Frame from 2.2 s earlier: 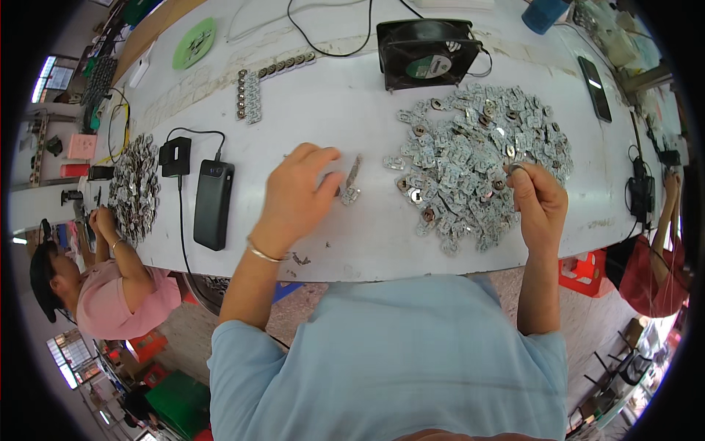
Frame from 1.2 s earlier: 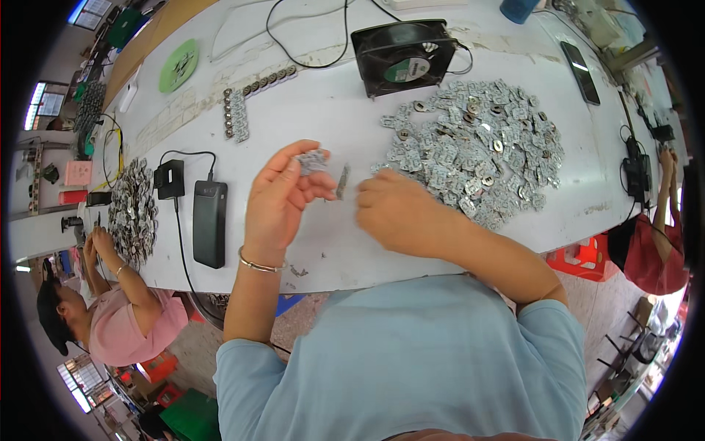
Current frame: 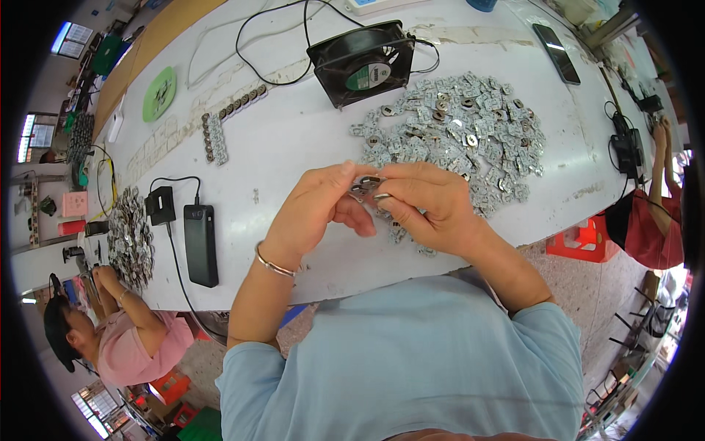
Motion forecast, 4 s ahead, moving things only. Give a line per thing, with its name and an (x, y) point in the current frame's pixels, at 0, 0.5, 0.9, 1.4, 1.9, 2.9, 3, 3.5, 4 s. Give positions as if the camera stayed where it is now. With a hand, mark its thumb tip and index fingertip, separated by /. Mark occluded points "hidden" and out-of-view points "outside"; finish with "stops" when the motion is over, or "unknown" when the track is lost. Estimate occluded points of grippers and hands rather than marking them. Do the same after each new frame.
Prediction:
short strip of small circuit boards: (366, 185) (371, 177) (365, 176) (368, 167) (355, 173) (382, 167) (383, 164) (375, 160) (372, 161)
silver coin cell battery: (382, 196) (395, 180) (398, 172) (380, 168) (395, 166) (388, 173) (390, 169) (389, 156) (386, 153)
left hand: (348, 165)/(373, 164) (365, 177)/(367, 162) (362, 177)/(358, 165) (378, 174)/(371, 157) (364, 164)/(365, 154) (375, 169)/(375, 158) (376, 167)/(378, 155) (370, 167)/(365, 185) (368, 165)/(363, 186)
right hand: (387, 204)/(384, 194) (403, 182)/(394, 184) (402, 174)/(392, 174) (387, 172)/(383, 168) (401, 170)/(394, 167) (391, 178)/(388, 181) (390, 174)/(388, 182) (392, 159)/(389, 162) (385, 154)/(381, 164)

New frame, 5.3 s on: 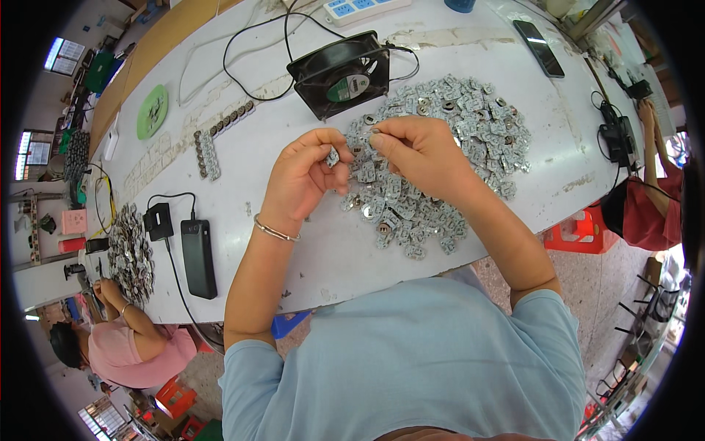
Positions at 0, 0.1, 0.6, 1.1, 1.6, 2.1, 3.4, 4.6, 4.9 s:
short strip of small circuit boards: (332, 157) (329, 158) (345, 136) (347, 136) (342, 122) (340, 127) (342, 162) (359, 162) (360, 165)
silver coin cell battery: (374, 131) (372, 128) (361, 125) (355, 126) (349, 113) hidden hidden (369, 152) (373, 153)
left hand: (323, 142)/(343, 140) (326, 144)/(344, 138) (343, 147)/(340, 123) (332, 140)/(340, 120) (332, 134)/(326, 113) (335, 138)/(330, 124) (335, 168)/(334, 154) (355, 174)/(350, 159) (355, 177)/(349, 161)
right hand: (375, 141)/(374, 142) (373, 137)/(373, 136) (361, 128)/(363, 139) (357, 128)/(362, 142) (346, 115)/(350, 118) (349, 117)/(351, 131) (354, 166)/(351, 153) (368, 151)/(367, 168) (371, 155)/(372, 173)

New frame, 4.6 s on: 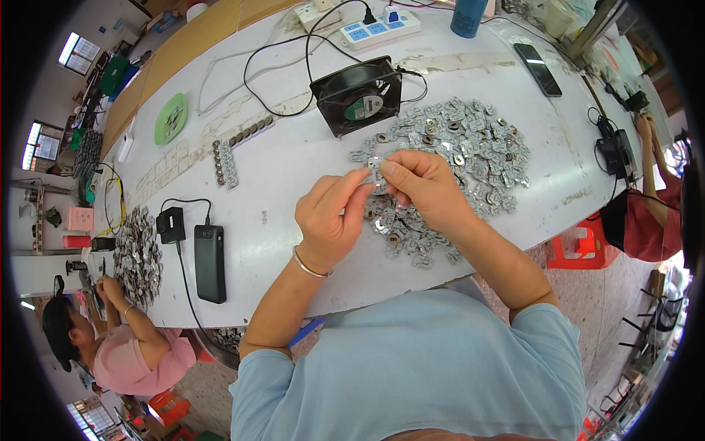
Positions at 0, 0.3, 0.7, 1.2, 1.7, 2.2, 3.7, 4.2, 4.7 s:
short strip of small circuit boards: (373, 174) (374, 177) (369, 180) (347, 184) (365, 188) (371, 185) (357, 151) (353, 158) hidden
silver coin cell battery: (382, 165) (386, 167) (387, 182) (412, 178) (378, 187) (381, 185) (368, 146) (403, 158) (434, 170)
left hand: (370, 185)/(366, 170) (369, 188)/(365, 172) (368, 189)/(365, 175) (343, 173)/(363, 165) (356, 199)/(357, 167) (363, 195)/(370, 157) (343, 159)/(346, 140) (347, 167)/(340, 153) (399, 212)/(393, 209)
right hand: (382, 164)/(380, 181) (385, 169)/(385, 185) (391, 184)/(395, 189) (413, 181)/(414, 187) (382, 190)/(380, 196) (383, 187)/(379, 193) (369, 151)/(372, 156) (362, 151)/(365, 160) (436, 172)/(428, 178)

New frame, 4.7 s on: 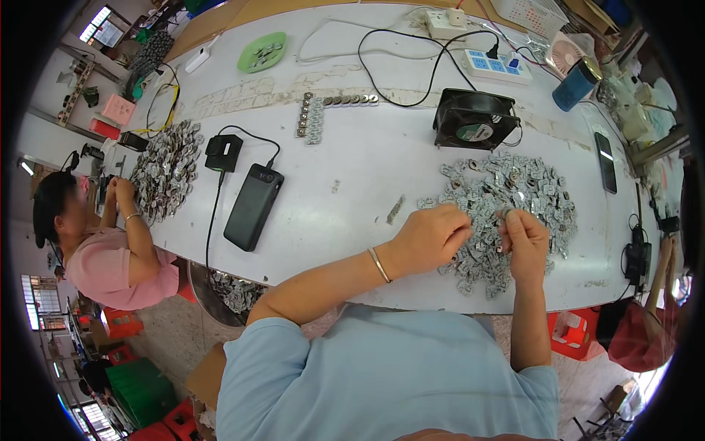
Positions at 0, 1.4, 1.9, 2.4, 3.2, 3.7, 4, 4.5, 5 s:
long strip of small circuit boards: (350, 100) (397, 162) (418, 173) (437, 223) (441, 236) (445, 236) (447, 237) (455, 196) (455, 173)
silver coin cell battery: (507, 213) (478, 219) (473, 211) (460, 242) (470, 238) (464, 235) (463, 233) (474, 195) (468, 168)
left hand: (466, 236)/(463, 231) (384, 157)/(395, 153) (417, 159)/(424, 147) (439, 202)/(459, 166) (444, 243)/(441, 240) (448, 244)/(442, 247) (450, 246)/(442, 250) (446, 199)/(456, 180) (445, 171)/(460, 159)
right hand: (508, 215)/(498, 217) (485, 224)/(478, 226) (475, 221)/(469, 219) (463, 248)/(465, 250) (473, 243)/(474, 255) (467, 238)/(469, 253) (464, 234)/(461, 250) (474, 197)/(469, 213) (467, 172)/(466, 189)

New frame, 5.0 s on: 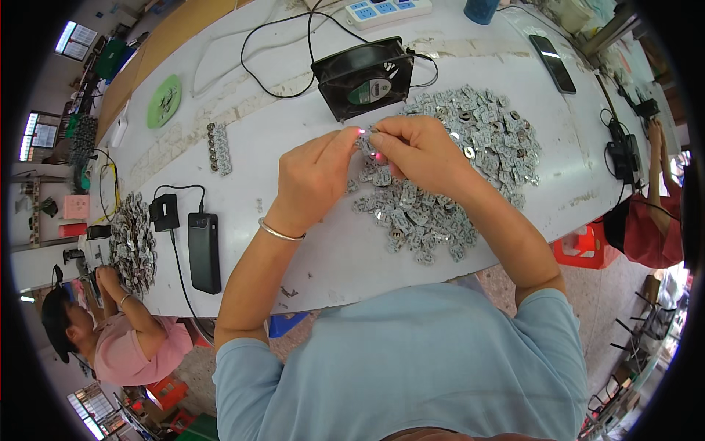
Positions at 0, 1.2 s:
long strip of small circuit boards: (362, 146) (381, 193)
silver coin cell battery: (373, 135) (389, 186)
left hand: (349, 148)/(357, 130) (394, 207)/(405, 145)
right hand: (372, 140)/(381, 158) (396, 195)/(398, 198)

